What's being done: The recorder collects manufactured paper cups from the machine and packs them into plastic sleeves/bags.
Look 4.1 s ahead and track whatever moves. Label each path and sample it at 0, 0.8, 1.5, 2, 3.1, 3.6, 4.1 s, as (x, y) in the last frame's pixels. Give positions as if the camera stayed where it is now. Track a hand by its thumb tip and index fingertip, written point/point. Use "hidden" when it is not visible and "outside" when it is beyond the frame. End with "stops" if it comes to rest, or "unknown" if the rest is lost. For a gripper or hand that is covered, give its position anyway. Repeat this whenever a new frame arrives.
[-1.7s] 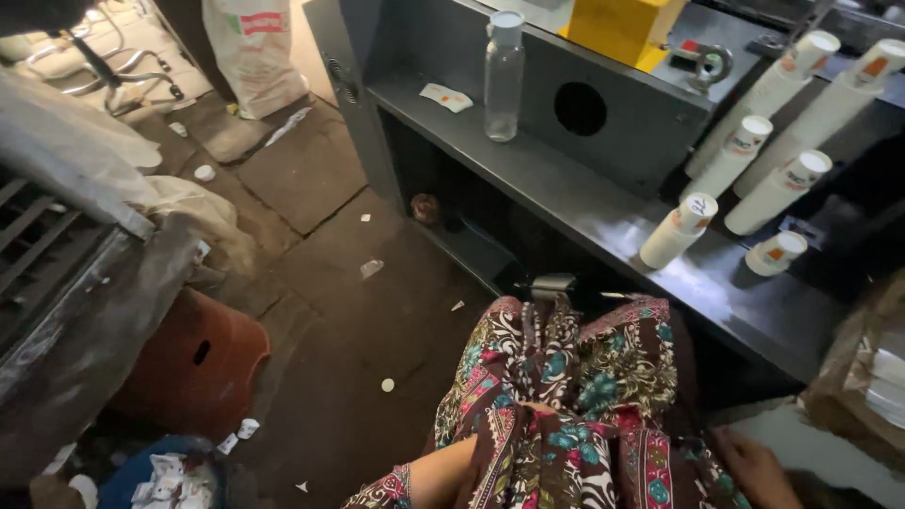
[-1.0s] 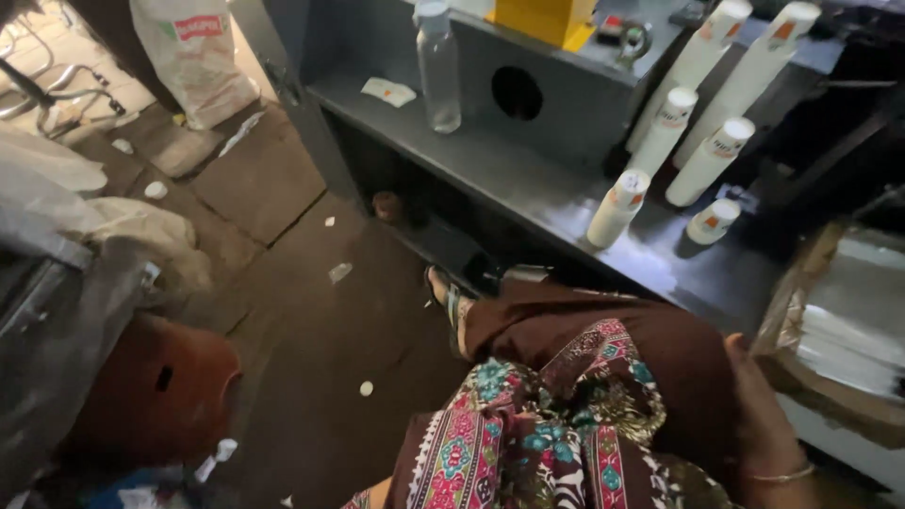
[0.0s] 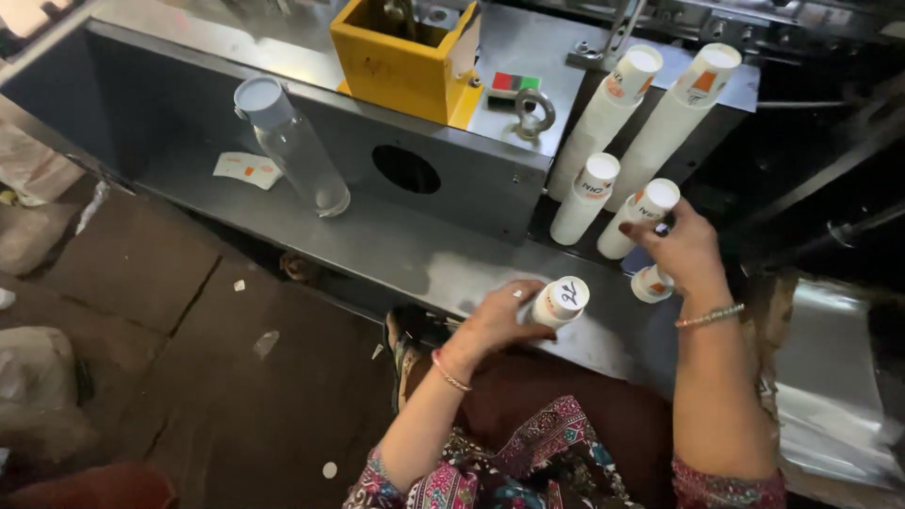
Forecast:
paper cup stack with handwritten number: (554, 305) (523, 322) (521, 307) stops
medium paper cup stack: (636, 219) (576, 339) (564, 345) (573, 333) (567, 226) stops
medium paper cup stack: (584, 199) (584, 199) (584, 199) (584, 199) (586, 213) (639, 351) (586, 339)
short paper cup stack: (652, 284) (652, 284) (652, 284) (652, 284) (618, 178) hidden hidden
left hand: (551, 333)/(544, 288) (511, 346)/(502, 325) (568, 364)/(570, 384) (569, 372)/(560, 379) (576, 361)/(580, 359) (614, 388)/(604, 349) (549, 375)/(536, 345)
right hand: (628, 230)/(658, 202) (582, 371)/(586, 318) (576, 362)/(580, 321) (660, 325)/(689, 298) (607, 199)/(631, 165) (661, 384)/(642, 328) (584, 363)/(599, 316)

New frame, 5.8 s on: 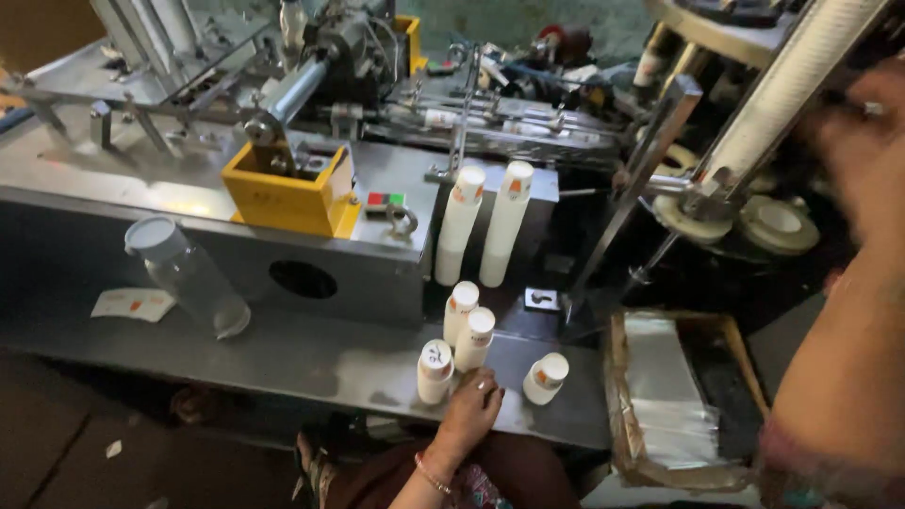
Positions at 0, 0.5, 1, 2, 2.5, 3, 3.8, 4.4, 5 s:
long curved paper cup stack: hidden hidden (900, 43) (563, 333) (542, 360) (516, 355) (544, 360) (526, 380) (485, 379)
medium paper cup stack: hidden hidden hidden hidden hidden hidden (387, 399) (391, 350) (391, 350)
left hand: (501, 391)/(494, 388) (494, 393)/(491, 392) (497, 386)/(497, 385) (470, 432)/(455, 398) (476, 422)/(452, 393) (436, 426)/(440, 402) (436, 424)/(436, 405) (438, 420)/(431, 424) (430, 413)/(419, 388)

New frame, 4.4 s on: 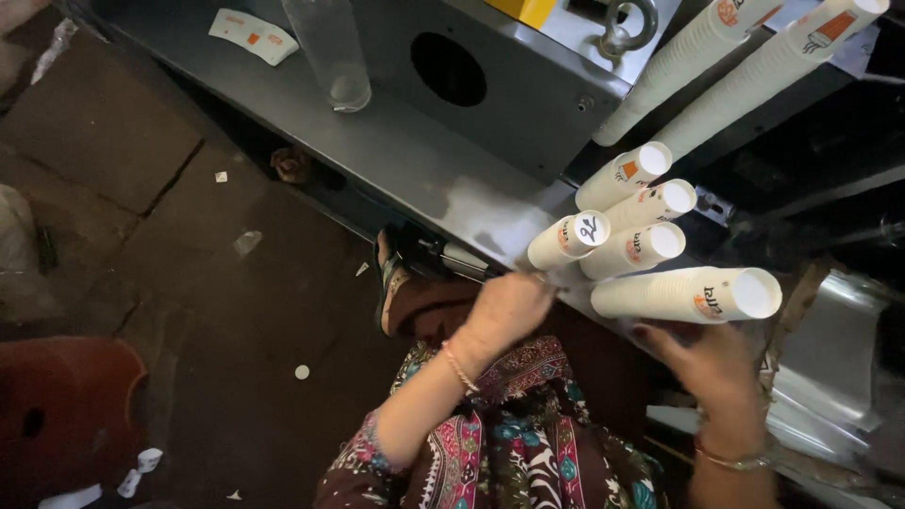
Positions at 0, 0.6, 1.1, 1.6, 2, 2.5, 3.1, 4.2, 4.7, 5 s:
paper cup stack with handwritten number: (567, 242) (584, 257) stops
tall paper cup stack: (756, 78) (756, 78) (756, 78) (756, 78) (756, 78) (756, 78) (756, 78) (821, 134) (717, 272) (718, 269)
long curved paper cup stack: (684, 296) (655, 281) (665, 279) (806, 284) (690, 294) (634, 274) (666, 272) hidden hidden hidden
medium paper cup stack: hidden hidden hidden (646, 250) (687, 215) stops
left hand: (552, 289)/(541, 289) (551, 281)/(551, 252) (601, 296)/(592, 300) (633, 289)/(621, 304) (615, 308)/(609, 307) (588, 290)/(582, 306) (621, 292)/(614, 308) (619, 309)/(617, 304) (585, 316)/(584, 313) (597, 302)/(588, 307)
right hand: (642, 329)/(662, 302) (635, 302)/(667, 259) (634, 304)/(661, 267) (722, 297)/(788, 264) (667, 311)/(699, 286) (623, 304)/(647, 270) (655, 287)/(702, 252) (750, 187)/(804, 134) (650, 305)/(673, 278) (633, 301)/(659, 268)

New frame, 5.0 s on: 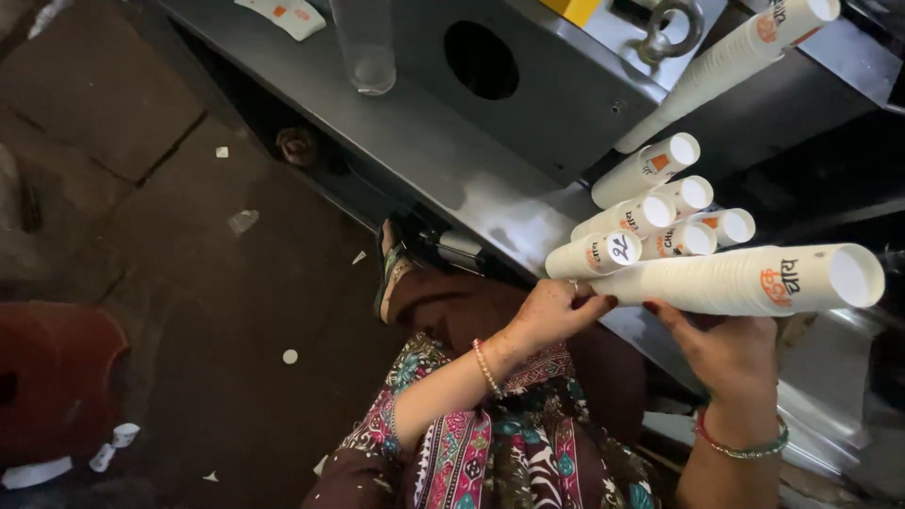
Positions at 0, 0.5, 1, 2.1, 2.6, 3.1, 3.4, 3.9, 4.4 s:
tall paper cup stack: (735, 280) (724, 266) (791, 352) (641, 284) (648, 285) (626, 282) (626, 275) stops
tall paper cup stack: (723, 71) (723, 71) (723, 71) (723, 71) (723, 71) (723, 71) (723, 71) (755, 47) (795, 71)
left hand: (610, 303)/(598, 308) (615, 297)/(603, 317) (630, 326)/(614, 322) (557, 279)/(555, 261) (617, 305)/(598, 320) (632, 312)/(614, 341) (647, 389)/(638, 380) (627, 335)/(633, 329) (636, 329)/(629, 328)
right hand: (650, 305)/(679, 275) (647, 297)/(678, 265) (700, 351)/(742, 327) (618, 318)/(630, 290) (649, 306)/(671, 260) (771, 269)/(810, 225) (846, 16)/outside (710, 91)/(757, 25) (719, 147)/(719, 118)

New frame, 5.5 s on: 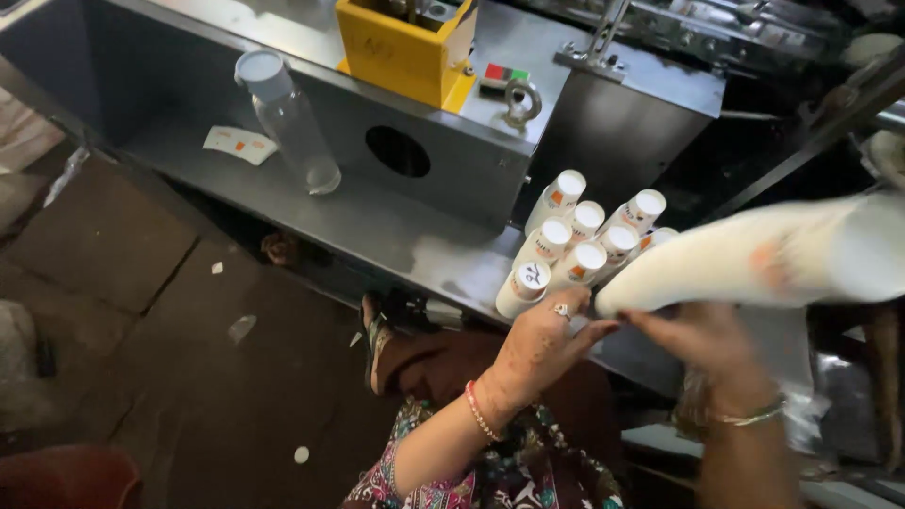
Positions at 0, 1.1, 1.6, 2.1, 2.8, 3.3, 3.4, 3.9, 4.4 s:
tall paper cup stack: (577, 266) (558, 273) stops
tall paper cup stack: (742, 262) (630, 306) (643, 302) (635, 288) (723, 354) (583, 318) (584, 316) (580, 313) (614, 293)
left hand: (610, 329)/(587, 306) (543, 342)/(535, 343) (563, 340)/(557, 353) (560, 328)/(564, 348) (591, 357)/(589, 342) (531, 348)/(529, 345) (536, 347)/(532, 342) (558, 334)/(553, 354) (558, 328)/(558, 352)
right hand: (626, 315)/(641, 266) (576, 337)/(585, 299) (580, 333)/(591, 295) (574, 326)/(589, 293) (666, 372)/(695, 356) (557, 352)/(565, 328) (557, 350)/(567, 325) (579, 334)/(593, 294) (607, 313)/(637, 282)

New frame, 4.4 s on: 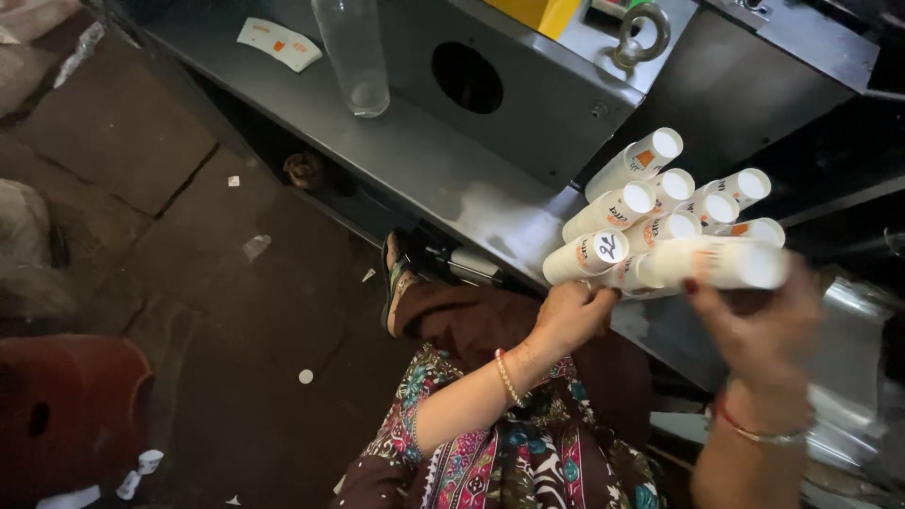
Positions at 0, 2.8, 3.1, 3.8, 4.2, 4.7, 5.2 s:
long curved paper cup stack: hidden hidden outside (731, 281) (718, 284) (753, 283) (808, 295)
left hand: (614, 292)/(606, 316) (507, 292)/(500, 287) (550, 239)/(557, 245) (573, 329)/(566, 291) (626, 324)/(624, 286) (693, 323)/(695, 260) (704, 327)/(696, 270)

